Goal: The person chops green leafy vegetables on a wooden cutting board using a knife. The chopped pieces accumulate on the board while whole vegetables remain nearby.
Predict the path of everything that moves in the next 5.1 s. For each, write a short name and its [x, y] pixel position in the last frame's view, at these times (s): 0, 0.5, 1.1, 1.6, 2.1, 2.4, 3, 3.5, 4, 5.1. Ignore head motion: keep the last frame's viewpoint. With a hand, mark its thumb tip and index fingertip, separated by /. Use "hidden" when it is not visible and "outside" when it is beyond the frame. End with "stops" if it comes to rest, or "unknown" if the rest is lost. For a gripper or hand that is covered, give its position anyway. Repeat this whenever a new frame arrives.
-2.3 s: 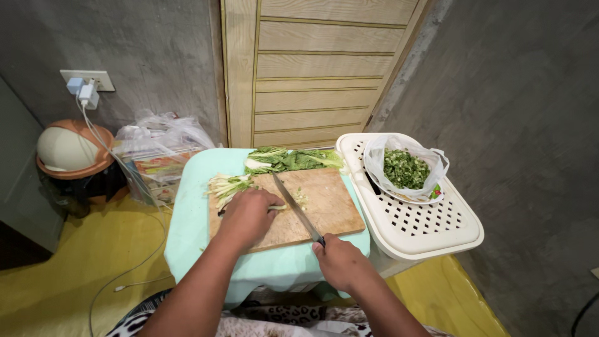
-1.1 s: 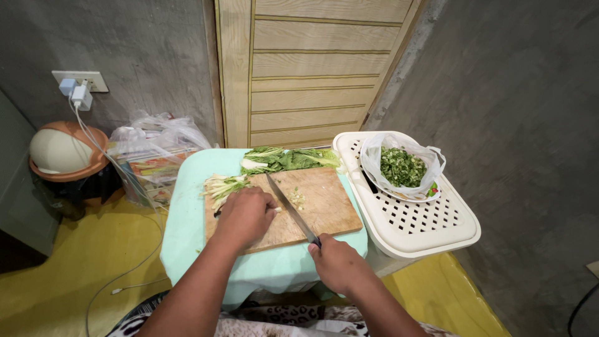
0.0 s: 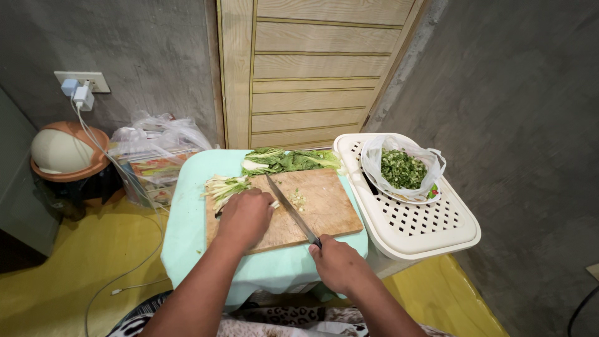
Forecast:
kitchen knife with black handle: [297, 217] [295, 212] [294, 216] [293, 217] [285, 212] [290, 217] [295, 217] [294, 220] [299, 225] [301, 227]
right hand: [312, 247]/[322, 254] [311, 242]/[322, 246] [312, 247]/[324, 250] [312, 247]/[322, 252] [300, 243]/[309, 248] [310, 249]/[319, 256] [315, 248]/[327, 254] [316, 250]/[326, 257] [323, 258]/[333, 266] [323, 259]/[335, 269]

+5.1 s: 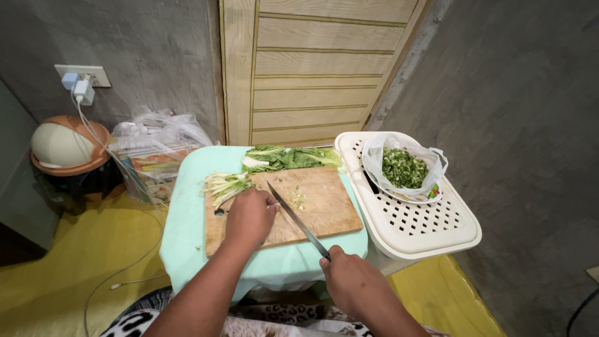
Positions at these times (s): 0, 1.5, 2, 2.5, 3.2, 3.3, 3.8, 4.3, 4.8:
kitchen knife with black handle: [302, 226] [299, 222] [291, 217] [308, 222] [302, 225] [301, 225] [288, 215] [294, 219] [309, 221]
right hand: [324, 258]/[336, 268] [319, 254]/[330, 261] [310, 248]/[319, 254] [329, 256]/[340, 264] [324, 256]/[335, 266] [324, 256]/[334, 265] [308, 246]/[317, 251] [316, 252]/[325, 258] [329, 252]/[339, 258]

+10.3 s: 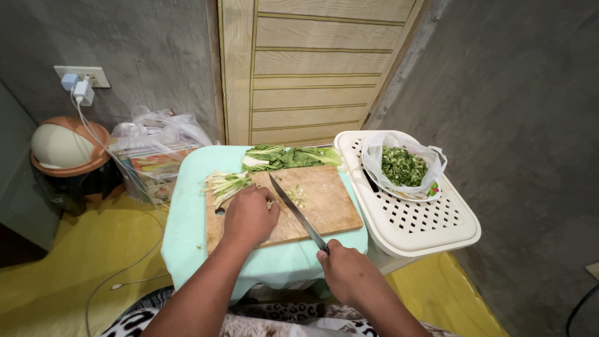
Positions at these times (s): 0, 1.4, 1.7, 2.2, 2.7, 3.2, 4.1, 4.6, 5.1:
kitchen knife with black handle: [301, 218] [302, 218] [298, 217] [294, 220] [283, 212] [304, 219] [290, 218] [298, 219] [296, 220]
right hand: [321, 251]/[333, 262] [323, 252]/[333, 259] [317, 249]/[328, 257] [317, 253]/[328, 262] [304, 245]/[314, 249] [323, 249]/[334, 258] [310, 251]/[320, 257] [317, 251]/[327, 259] [315, 252]/[327, 262]

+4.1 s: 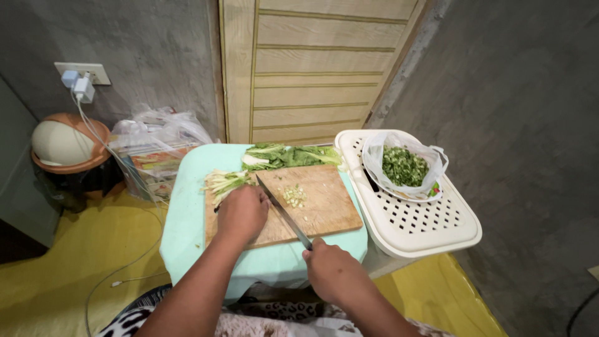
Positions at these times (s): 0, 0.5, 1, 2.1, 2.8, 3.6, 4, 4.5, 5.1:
kitchen knife with black handle: [287, 217] [295, 217] [293, 219] [280, 210] [295, 215] [296, 217] [298, 219] [303, 216] [303, 216]
left hand: [267, 202]/[265, 204] [267, 199]/[265, 198] [268, 199]/[264, 199] [266, 200]/[261, 202] [253, 184]/[256, 177] [229, 188]/[229, 187] [241, 177]/[239, 175] [231, 190]/[228, 185] [228, 187]/[231, 188]
right hand: [308, 250]/[317, 256] [315, 250]/[325, 258] [313, 251]/[324, 261] [292, 240]/[302, 247] [314, 248]/[325, 255] [314, 248]/[325, 255] [317, 250]/[327, 258] stops

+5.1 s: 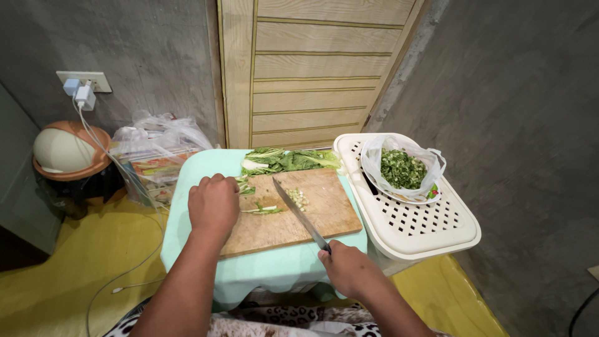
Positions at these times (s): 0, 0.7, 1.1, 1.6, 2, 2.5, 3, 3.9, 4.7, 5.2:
small bunch of pale green stalks: [263, 211] [269, 211] [276, 209] [274, 211] [276, 210] [283, 209] [282, 212] [277, 202] stops
left hand: [231, 192]/[234, 193] [264, 202]/[262, 195] [272, 207]/[273, 203] [267, 206]/[271, 203] [268, 213]/[266, 209] [277, 209]/[277, 204] [278, 214]/[277, 211] [272, 205]/[272, 202] stops

